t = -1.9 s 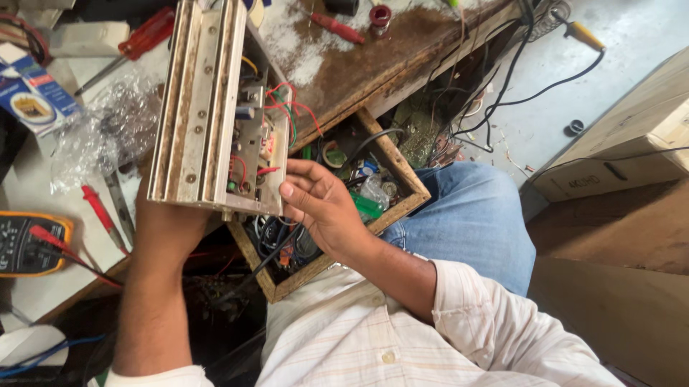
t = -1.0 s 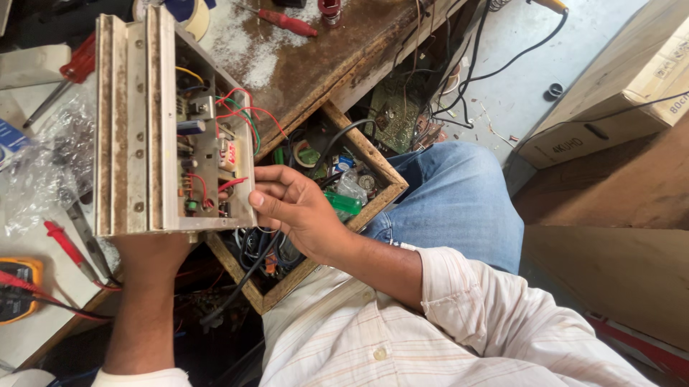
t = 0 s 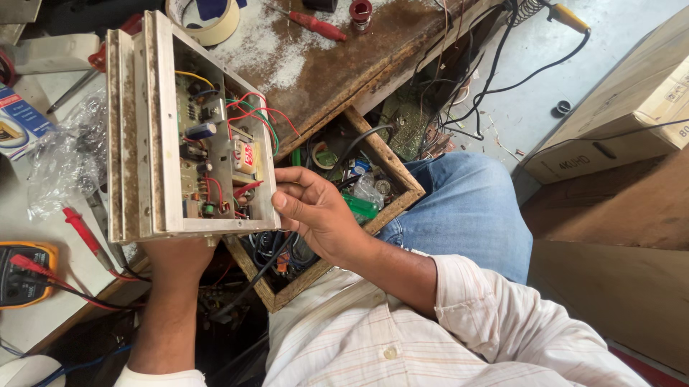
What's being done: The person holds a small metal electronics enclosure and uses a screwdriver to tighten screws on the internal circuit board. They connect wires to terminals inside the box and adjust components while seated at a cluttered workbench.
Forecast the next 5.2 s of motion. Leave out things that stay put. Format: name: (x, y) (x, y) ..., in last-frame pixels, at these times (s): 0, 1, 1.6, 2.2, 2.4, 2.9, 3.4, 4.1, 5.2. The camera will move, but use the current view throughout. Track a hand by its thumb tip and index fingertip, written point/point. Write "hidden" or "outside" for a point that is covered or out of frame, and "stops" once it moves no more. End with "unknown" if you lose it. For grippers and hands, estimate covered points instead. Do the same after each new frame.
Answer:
open metal electronics enclosure: (192, 137) (197, 139) (199, 136) (192, 141) (185, 150) (199, 148) (195, 150) (192, 152) (225, 164)
left hand: (217, 195)/(197, 177) (206, 203)/(202, 187) (244, 242)/(189, 204) (283, 222)/(203, 207) (272, 219)/(200, 204) (265, 226)/(176, 207) (263, 226)/(168, 210) (252, 228)/(168, 211) (237, 239)/(246, 192)
right hand: (280, 195)/(267, 178) (281, 195)/(270, 178) (280, 203)/(275, 170) (276, 195)/(273, 169) (276, 194)/(273, 169) (276, 204)/(279, 171) (276, 200)/(278, 171) (271, 201)/(274, 170) (312, 184)/(313, 153)

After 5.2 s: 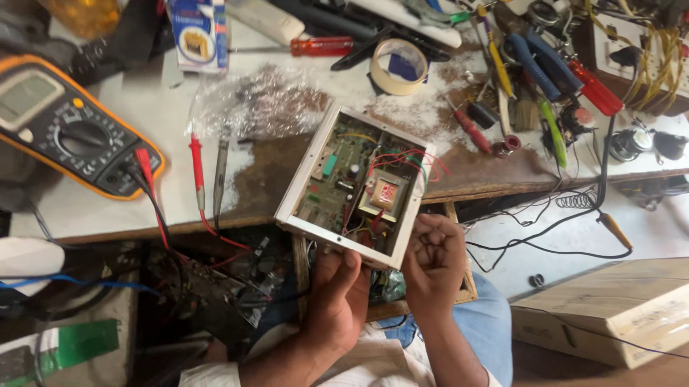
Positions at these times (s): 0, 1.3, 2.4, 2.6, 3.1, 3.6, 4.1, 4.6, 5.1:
left hand: (353, 255)/(357, 215) (357, 254)/(339, 205) (356, 254)/(337, 204) (358, 256)/(337, 206) (357, 255)/(339, 205) (359, 256)/(342, 207) (367, 296)/(352, 267) (402, 278)/(395, 244) (401, 269)/(391, 226)
right hand: (406, 240)/(427, 218) (414, 245)/(441, 233) (414, 236)/(389, 227) (406, 238)/(383, 231) (419, 236)/(385, 226) (411, 239)/(381, 225) (419, 240)/(383, 226) (414, 241)/(398, 232) (415, 238)/(405, 211)

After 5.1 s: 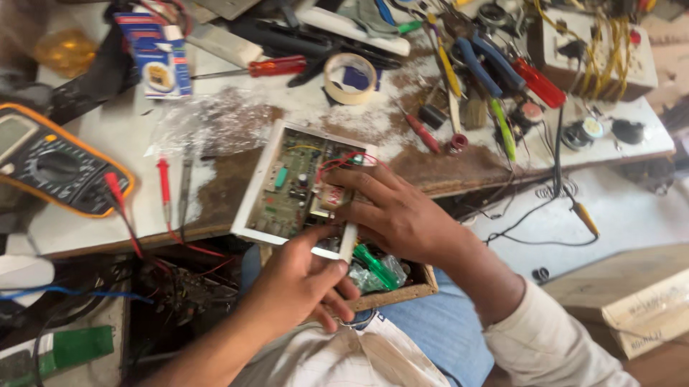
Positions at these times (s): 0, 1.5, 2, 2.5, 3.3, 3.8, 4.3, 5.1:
open metal electronics enclosure: (306, 190) (316, 184) (312, 183) (309, 180) (307, 179) (306, 170) (307, 131) (307, 131)
long yellow screwdriver with green handle: (375, 267) (375, 267) (375, 267) (375, 267) (375, 267) (375, 267) (367, 234) (391, 287)
left hand: (345, 265)/(344, 227) (352, 261)/(335, 220) (353, 264)/(338, 219) (349, 264)/(336, 215) (347, 264)/(333, 221) (342, 251)/(328, 211) (302, 202)/(294, 178) (305, 190)/(289, 182)
right hand: (358, 237)/(341, 213) (369, 241)/(369, 223) (363, 240)/(361, 222) (354, 237)/(360, 224) (353, 234)/(358, 223) (373, 230)/(378, 215) (392, 267)/(393, 241) (441, 369)/(446, 338)

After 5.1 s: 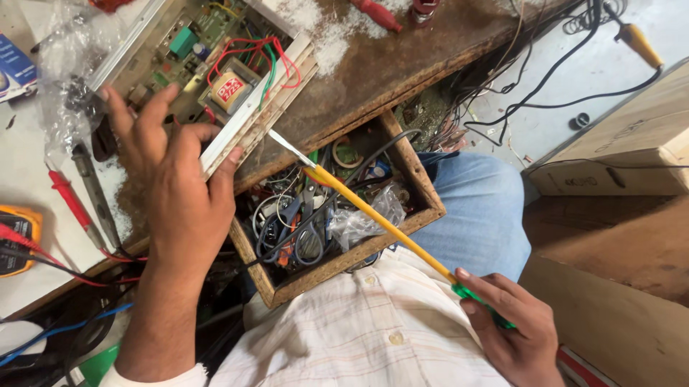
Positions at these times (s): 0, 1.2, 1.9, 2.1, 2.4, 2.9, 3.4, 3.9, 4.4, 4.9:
open metal electronics enclosure: (202, 71) (204, 69) (201, 68) (199, 68) (195, 66) (198, 68) (185, 64) stops
long yellow screwdriver with green handle: (388, 227) (362, 240) (366, 237) (372, 237) (375, 224) (370, 226) (379, 219) (379, 220) (375, 220) (381, 218)
left hand: (240, 152)/(214, 150) (243, 151)/(221, 138) (244, 147)/(222, 142) (242, 151)/(222, 140) (239, 155)/(218, 139) (238, 161)/(219, 139) (244, 153)/(215, 124) (227, 157)/(212, 136) (222, 152)/(204, 137) (228, 151)/(203, 135)
right hand: (464, 301)/(462, 269) (437, 299)/(421, 280) (451, 298)/(430, 282) (443, 313)/(446, 278) (450, 289)/(448, 265) (426, 289)/(440, 260) (434, 278)/(444, 256) (443, 286)/(445, 257) (431, 286)/(449, 258) (440, 277)/(451, 263)

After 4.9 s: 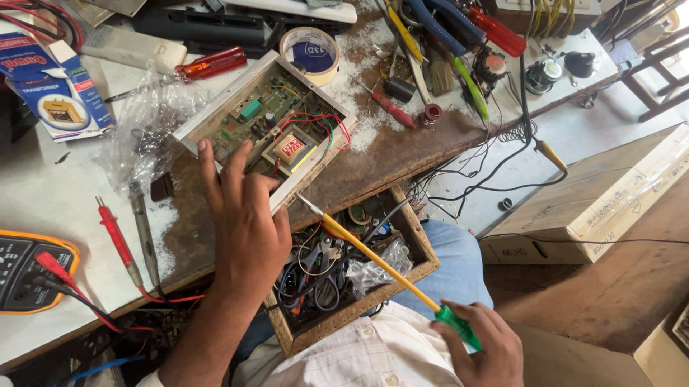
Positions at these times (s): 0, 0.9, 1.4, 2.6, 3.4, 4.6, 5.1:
right hand: (440, 321)/(447, 308) (432, 323)/(443, 300) (440, 313)/(449, 302) (441, 305)/(446, 284) (439, 313)/(440, 290) (437, 317)/(451, 296) (435, 323)/(452, 297)

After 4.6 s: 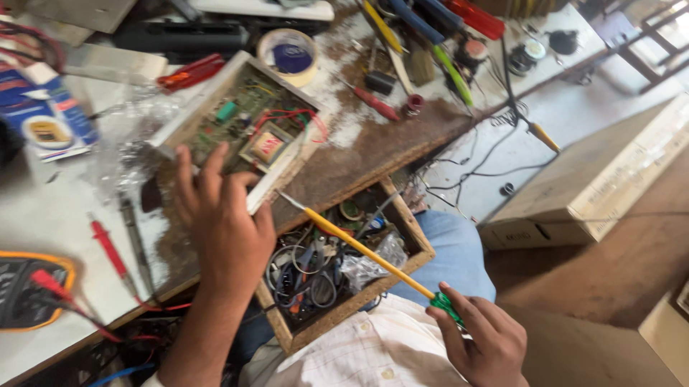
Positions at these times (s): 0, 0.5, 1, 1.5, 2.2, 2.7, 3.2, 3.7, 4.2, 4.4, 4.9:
long yellow screwdriver with green handle: (374, 257) (373, 258) (375, 257) (367, 254) (383, 248) (372, 250) (362, 257) (403, 230) (389, 220) (394, 219) (397, 212)
left hand: (267, 199)/(250, 187) (268, 200)/(252, 187) (268, 200)/(252, 188) (263, 196)/(249, 179) (267, 200)/(249, 183) (267, 200)/(251, 182) (284, 201)/(240, 149) (300, 161)/(285, 131) (300, 155)/(291, 129) stops
right hand: (433, 306)/(445, 284) (431, 312)/(446, 285) (431, 311)/(444, 281) (432, 304)/(436, 288) (436, 298)/(447, 270) (425, 305)/(417, 265) (420, 305)/(404, 276) (446, 290)/(447, 257) (438, 277)/(434, 245) (444, 277)/(440, 243) (455, 255)/(462, 245)

